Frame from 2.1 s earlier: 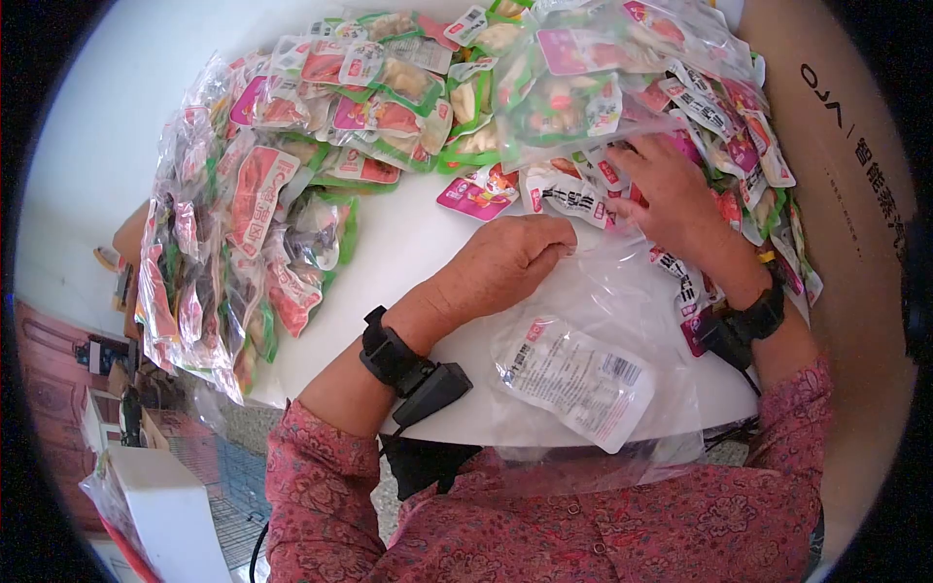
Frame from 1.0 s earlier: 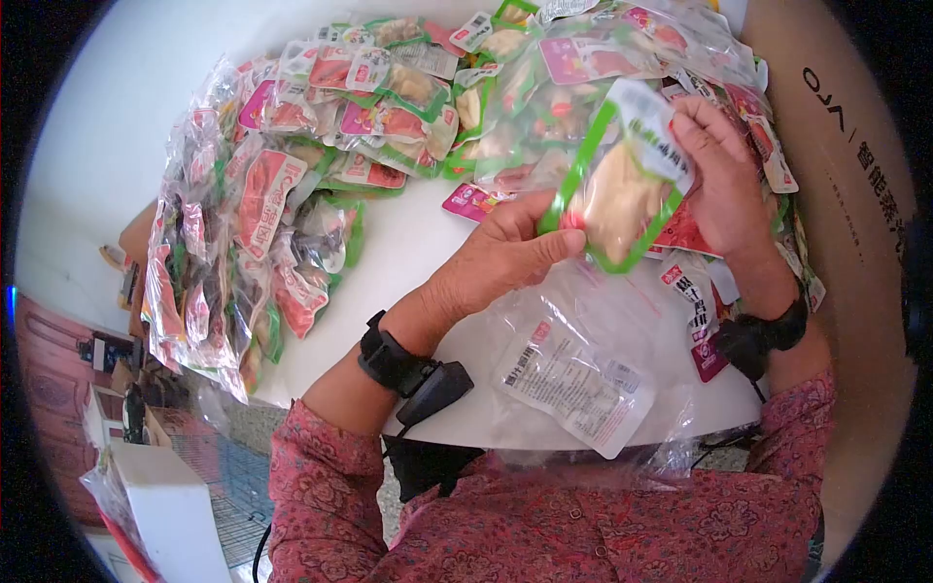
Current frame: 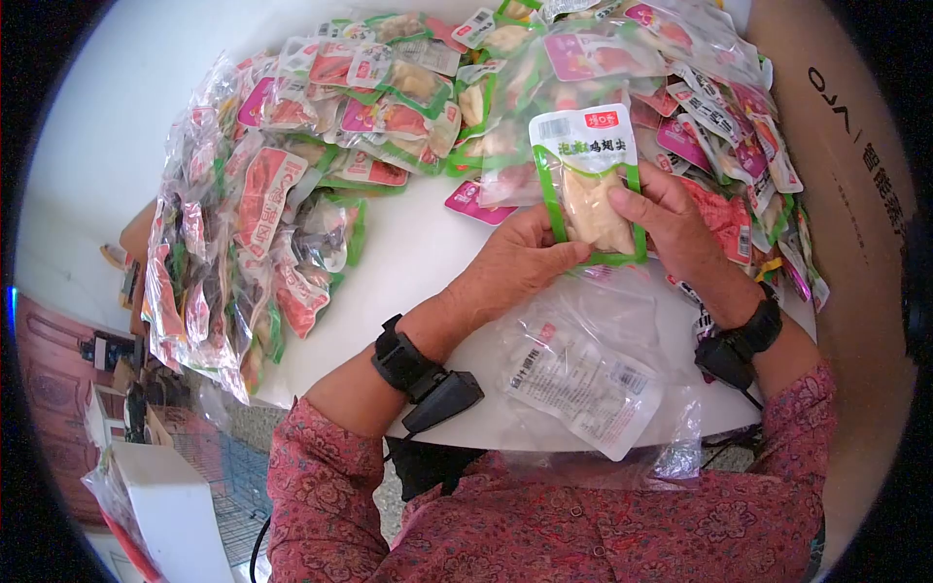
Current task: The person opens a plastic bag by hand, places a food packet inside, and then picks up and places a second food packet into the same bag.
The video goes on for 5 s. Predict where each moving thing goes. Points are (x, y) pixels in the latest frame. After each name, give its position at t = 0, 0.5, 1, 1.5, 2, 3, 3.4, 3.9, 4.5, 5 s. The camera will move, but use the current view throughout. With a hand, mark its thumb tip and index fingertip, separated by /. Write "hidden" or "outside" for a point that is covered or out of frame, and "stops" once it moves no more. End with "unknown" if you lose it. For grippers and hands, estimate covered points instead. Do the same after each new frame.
green-edged chicken wing tip packet: (590, 185) (591, 186) (591, 187) (597, 181) (599, 182) (591, 165) (589, 194) (557, 175) (597, 153) (593, 174)
left hand: (588, 245)/(599, 228) (585, 250)/(593, 221) (586, 249)/(595, 225) (586, 245)/(596, 212) (589, 243)/(599, 209) (568, 214)/(554, 164) (588, 231)/(590, 180) (585, 245)/(592, 218) (565, 208)/(567, 186) (584, 244)/(585, 228)
right hand: (618, 188)/(593, 176) (618, 192)/(592, 177) (617, 193)/(592, 178) (621, 182)/(599, 166) (626, 183)/(601, 167) (622, 198)/(600, 152) (606, 217)/(602, 142) (603, 208)/(600, 199) (620, 186)/(595, 189) (623, 185)/(598, 205)

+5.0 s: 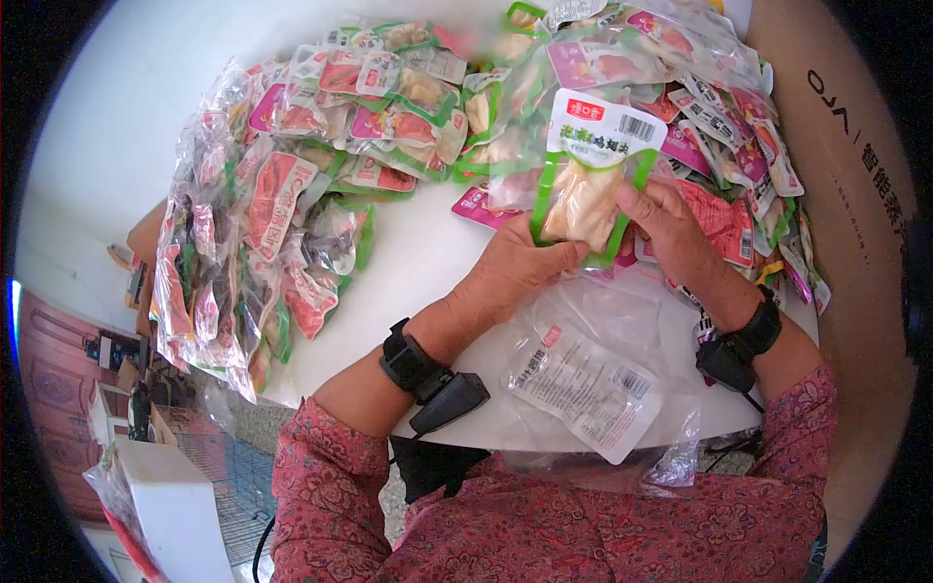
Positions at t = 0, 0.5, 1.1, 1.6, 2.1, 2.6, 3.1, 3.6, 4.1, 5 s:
green-edged chicken wing tip packet: (593, 179) (604, 190) (604, 191) (605, 193) (607, 193) (607, 196) (614, 202) (618, 207) (610, 183) (615, 192)
left hand: (585, 247)/(586, 233) (596, 259)/(599, 237) (589, 234)/(598, 230) (599, 260)/(601, 232) (591, 262)/(599, 233) (588, 266)/(600, 237) (587, 274)/(602, 243) (590, 275)/(607, 247) (582, 245)/(593, 229) (592, 259)/(604, 237)
right hand: (623, 190)/(599, 210) (632, 176)/(611, 178) (634, 173)/(611, 173) (635, 173)/(612, 174) (641, 168)/(618, 175) (640, 168)/(613, 174) (655, 160)/(625, 162) (661, 152)/(617, 154) (654, 162)/(621, 163) (650, 161)/(623, 158)

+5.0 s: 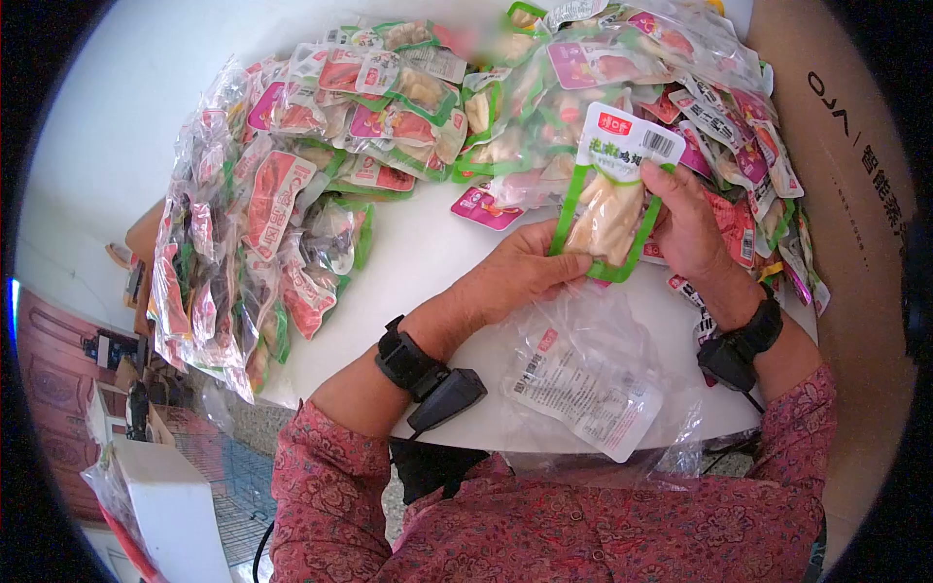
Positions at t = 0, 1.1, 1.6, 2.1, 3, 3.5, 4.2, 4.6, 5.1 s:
green-edged chicken wing tip packet: (615, 192) (615, 198) (615, 198) (610, 245) (612, 246) (616, 246) (623, 233) (605, 197) (608, 197)
left hand: (593, 260)/(604, 237) (589, 262)/(603, 248) (581, 268)/(601, 228) (580, 235)/(592, 219) (575, 229)/(594, 213) (578, 241)/(597, 219) (598, 280)/(616, 266) (582, 248)/(595, 235) (596, 265)/(606, 258)
right hand: (651, 161)/(624, 159) (659, 158)/(632, 159) (660, 156)/(633, 157) (628, 192)/(601, 200) (637, 175)/(604, 195) (640, 170)/(605, 191) (653, 156)/(619, 172) (641, 171)/(607, 172) (643, 171)/(615, 159)

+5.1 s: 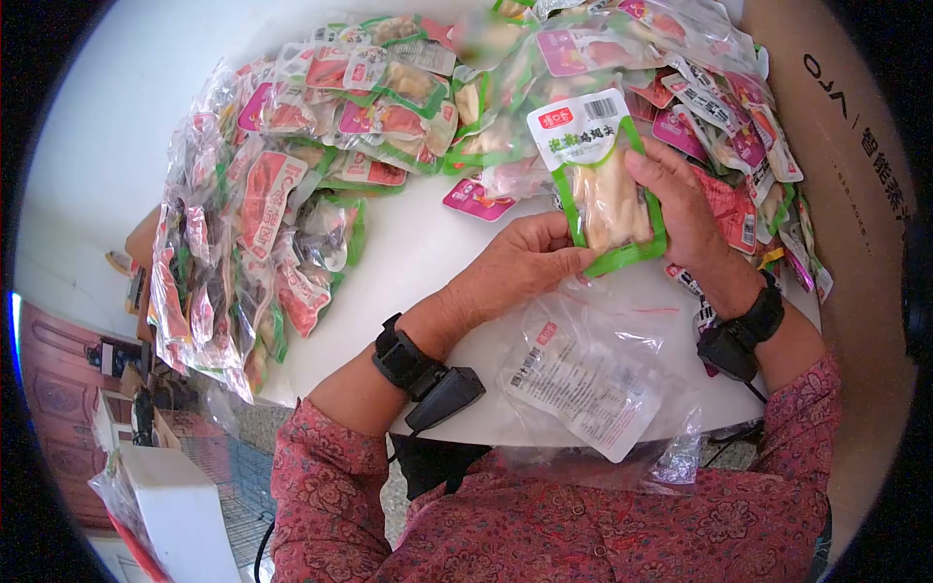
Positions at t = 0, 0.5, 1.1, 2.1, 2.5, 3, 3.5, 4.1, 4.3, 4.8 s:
clear zip bag containing a white packet: (598, 379) (600, 371) (599, 372) (607, 355) (607, 363) (602, 358) (598, 361) (589, 343) (587, 341) (581, 328)
green-edged chicken wing tip packet: (601, 184) (605, 175) (613, 179) (589, 163) (600, 176) (609, 174) (610, 172) (593, 210) (590, 259) (568, 424)
left hand: (590, 254)/(601, 247) (582, 239)/(595, 216) (586, 245)/(600, 223) (551, 220)/(548, 198) (558, 252)/(571, 216) (561, 207)/(563, 206) (548, 234)/(532, 219) (566, 233)/(562, 234) (560, 219)/(553, 217) (546, 194)/(543, 195)
right hand: (636, 156)/(606, 145) (640, 156)/(609, 140) (648, 145)/(613, 144) (655, 134)/(601, 141) (631, 159)/(603, 137) (637, 163)/(617, 131) (651, 147)/(630, 136) (616, 166)/(603, 129) (608, 187)/(583, 163) (613, 220)/(614, 214)

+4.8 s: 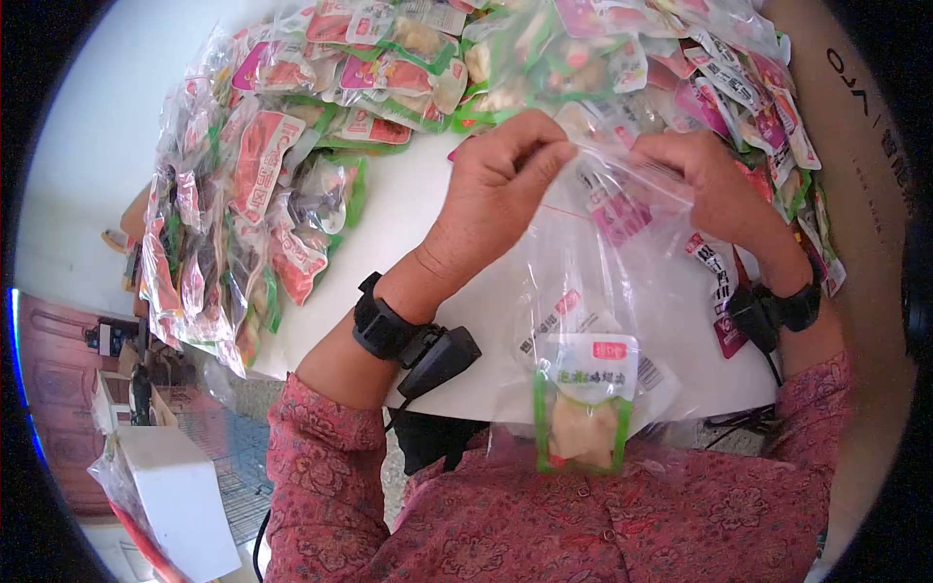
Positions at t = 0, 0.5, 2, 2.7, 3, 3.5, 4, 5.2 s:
clear zip bag containing a white packet: (601, 299) (574, 280) (569, 370) (579, 340) (577, 338) (581, 332) stops
green-edged chicken wing tip packet: (586, 404) (572, 319) (575, 394) (573, 380) stops
red and white snack packet: (758, 182) (758, 182) (772, 109) (594, 141) (605, 130) (610, 124) (624, 129) (623, 100)
left hand: (570, 152)/(565, 154) (553, 142)/(557, 154) (653, 297)/(665, 258) (602, 184)/(614, 168) (604, 188)/(605, 163) (601, 185)/(600, 167) (593, 176)/(604, 179) (590, 180)/(603, 161)
right hand: (638, 186)/(637, 181) (625, 244)/(608, 163) (789, 73)/(748, 43) (632, 147)/(626, 142) (635, 143)/(627, 128) (647, 139)/(627, 115) (658, 123)/(630, 105) (655, 124)/(632, 97)

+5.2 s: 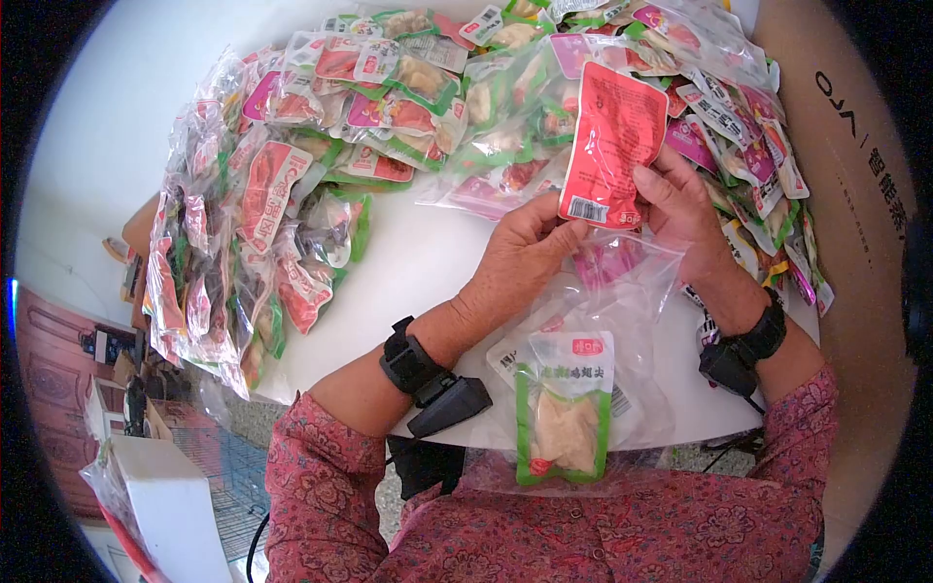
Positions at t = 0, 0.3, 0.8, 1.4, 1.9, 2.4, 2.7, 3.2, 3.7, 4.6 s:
red and white snack packet: (612, 147) (613, 148) (614, 148) (641, 146) (573, 154) (562, 146) (553, 140) (549, 141) (563, 176) (591, 160)
left hand: (581, 223)/(594, 204) (587, 227)/(596, 207) (587, 232)/(594, 207) (591, 245)/(583, 195) (572, 205)/(584, 190) (569, 218)/(576, 182) (566, 208)/(572, 177) (573, 203)/(580, 184) (536, 189)/(561, 194) (576, 211)/(586, 213)
right hand: (643, 169)/(622, 141) (643, 166)/(623, 138) (640, 171)/(624, 135) (645, 177)/(637, 142) (634, 193)/(638, 166) (616, 202)/(604, 198) (625, 194)/(607, 185) (637, 186)/(619, 164) (630, 171)/(609, 159) (655, 156)/(634, 135)

